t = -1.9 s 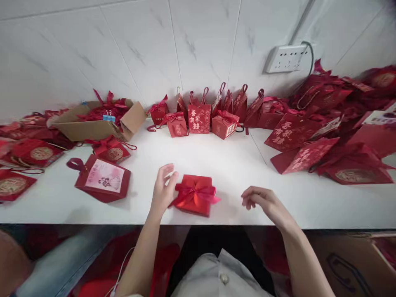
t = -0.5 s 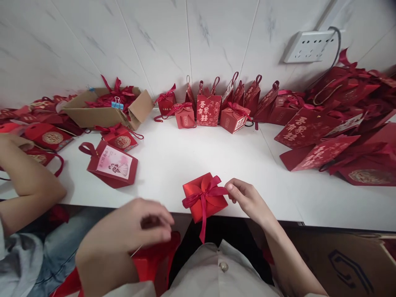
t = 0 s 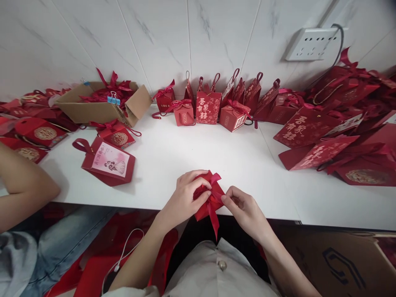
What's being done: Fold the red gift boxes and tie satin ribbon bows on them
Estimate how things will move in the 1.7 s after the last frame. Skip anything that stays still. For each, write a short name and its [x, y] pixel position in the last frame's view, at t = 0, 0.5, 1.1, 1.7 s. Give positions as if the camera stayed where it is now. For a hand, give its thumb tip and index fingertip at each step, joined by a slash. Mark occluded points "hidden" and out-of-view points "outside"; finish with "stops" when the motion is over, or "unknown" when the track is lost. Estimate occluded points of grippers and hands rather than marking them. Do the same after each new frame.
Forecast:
left hand: [208, 191]/[211, 190] [208, 189]/[209, 188] [190, 187]/[187, 198] [190, 182]/[188, 193]
right hand: [223, 194]/[229, 206] [232, 206]/[241, 218] [213, 175]/[219, 185] [223, 173]/[225, 188]

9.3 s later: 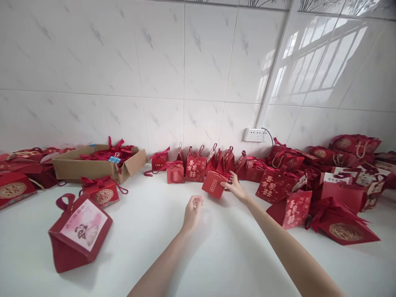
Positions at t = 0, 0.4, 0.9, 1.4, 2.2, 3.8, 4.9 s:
red gift box with double-happiness panel: [215, 183] [222, 227] [221, 224] [225, 202] [210, 209] [220, 175] [220, 175]
red lettered gift box with ribbon and cord handle: [175, 172] [175, 172] [175, 172] [175, 172] [175, 172] [168, 175] [224, 217]
left hand: [202, 201]/[204, 203] [192, 195]/[197, 195] [204, 196]/[215, 202] [212, 204]/[212, 194] [202, 203]/[209, 204] [210, 208]/[205, 213] unknown
right hand: [221, 182]/[229, 169] [234, 198]/[228, 184] [234, 222]/[221, 194] [236, 194]/[232, 185] [230, 233]/[230, 193] [172, 173]/[181, 166] [245, 235]/[240, 192]

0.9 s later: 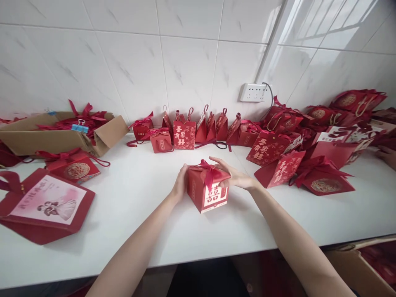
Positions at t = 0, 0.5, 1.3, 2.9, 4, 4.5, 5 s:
red gift box with double-happiness panel: [208, 187] [212, 167] [194, 176] [208, 141] stops
red lettered gift box with ribbon and cord handle: [161, 140] [161, 140] [161, 140] [149, 144] [209, 183] [222, 167] [222, 181]
left hand: [189, 163]/[202, 168] [197, 171]/[199, 161] [186, 171]/[194, 171] [197, 174]/[193, 179] unknown
right hand: [220, 186]/[208, 160] [224, 158]/[220, 150] [213, 199]/[216, 158] [152, 141]/[164, 133] [230, 198]/[228, 156] [232, 157]/[223, 166] [232, 163]/[214, 169]

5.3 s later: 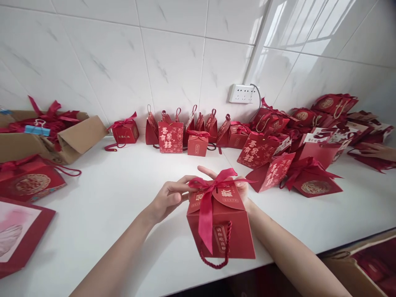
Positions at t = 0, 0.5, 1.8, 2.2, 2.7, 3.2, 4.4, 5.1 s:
red lettered gift box with ribbon and cord handle: [220, 216] [202, 211] [187, 283] outside outside [190, 272] [187, 272] [187, 277]
left hand: [182, 196]/[203, 190] [176, 178]/[165, 198] [48, 222]/[26, 258] [153, 139]/[173, 124] [150, 148]/[160, 126] [95, 239]/[107, 233] [163, 267]/[147, 276] [163, 271]/[141, 284]
right hand: [232, 182]/[198, 168] [217, 170]/[215, 184] [257, 158]/[264, 165] [199, 130]/[178, 144] [216, 151]/[195, 142] [235, 191]/[242, 200] [207, 257]/[220, 259] [208, 259]/[217, 248]

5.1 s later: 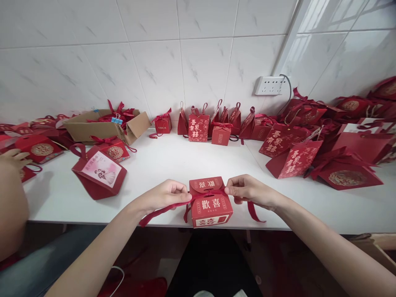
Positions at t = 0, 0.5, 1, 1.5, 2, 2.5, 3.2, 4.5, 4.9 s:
red lettered gift box with ribbon and cord handle: [210, 202] [208, 208] [208, 210] [209, 210] [208, 210] [208, 209] [209, 208] [209, 207] [206, 206]
left hand: [195, 196]/[182, 203] [191, 197]/[179, 207] [193, 201]/[192, 196] [193, 195]/[185, 203] [203, 175]/[204, 175] [205, 192]/[200, 197] [205, 184]/[209, 196] [193, 206]/[193, 207] [198, 209]/[199, 213]
right hand: [224, 193]/[231, 196] [232, 193]/[241, 201] [207, 189]/[200, 193] [205, 187]/[204, 183] [204, 192]/[211, 188] [207, 188]/[214, 187] [215, 186]/[216, 188] [230, 188]/[233, 195] [218, 199]/[233, 209]

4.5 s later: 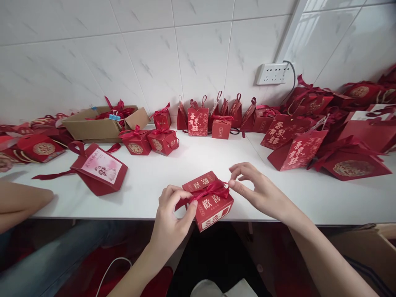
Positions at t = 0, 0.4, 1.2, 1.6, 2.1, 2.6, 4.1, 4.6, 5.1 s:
red lettered gift box with ribbon and cord handle: [209, 200] [205, 199] [207, 200] [206, 201] [208, 206] [206, 202] [209, 206] stops
left hand: [192, 200]/[192, 201] [197, 203]/[199, 206] [192, 194]/[190, 205] [190, 195]/[189, 205] [192, 198]/[190, 208] [192, 196]/[189, 208] [190, 194]/[194, 198] [191, 197]/[191, 203] [190, 203]/[205, 194]
right hand: [229, 182]/[232, 188] [217, 193]/[233, 202] [225, 185]/[230, 195] [223, 176]/[227, 182] [190, 182]/[192, 187] [214, 205]/[229, 215] [199, 185]/[201, 187] [193, 188]/[192, 190] [198, 175]/[197, 178]

